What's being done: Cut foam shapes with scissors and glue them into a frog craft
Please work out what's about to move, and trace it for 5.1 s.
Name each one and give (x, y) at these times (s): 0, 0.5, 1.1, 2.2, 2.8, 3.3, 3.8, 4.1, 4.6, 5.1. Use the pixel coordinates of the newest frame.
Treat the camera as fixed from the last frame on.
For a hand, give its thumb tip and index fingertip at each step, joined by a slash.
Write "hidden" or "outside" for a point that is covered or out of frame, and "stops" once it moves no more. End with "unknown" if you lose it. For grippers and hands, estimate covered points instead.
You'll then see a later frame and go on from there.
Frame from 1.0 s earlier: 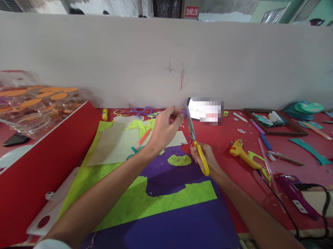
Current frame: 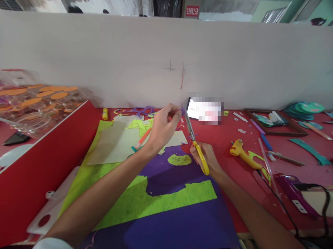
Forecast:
small purple foam piece: (183, 110) (182, 110) (182, 110) (187, 114) (187, 115) (184, 112) (184, 111) (185, 112) hidden hidden
left hand: (179, 113)/(180, 117) (177, 112)/(179, 116) (177, 111)/(179, 114) (185, 116)/(185, 115) (185, 117)/(186, 114) (179, 114)/(182, 109) (182, 114)/(181, 115) (183, 114)/(183, 116) (174, 146)/(175, 149) (171, 153)/(171, 153)
right hand: (189, 145)/(196, 156) (188, 146)/(196, 157) (187, 146)/(196, 158) (189, 144)/(187, 149) (193, 145)/(191, 153) (188, 146)/(194, 155) (193, 145)/(188, 150) stops

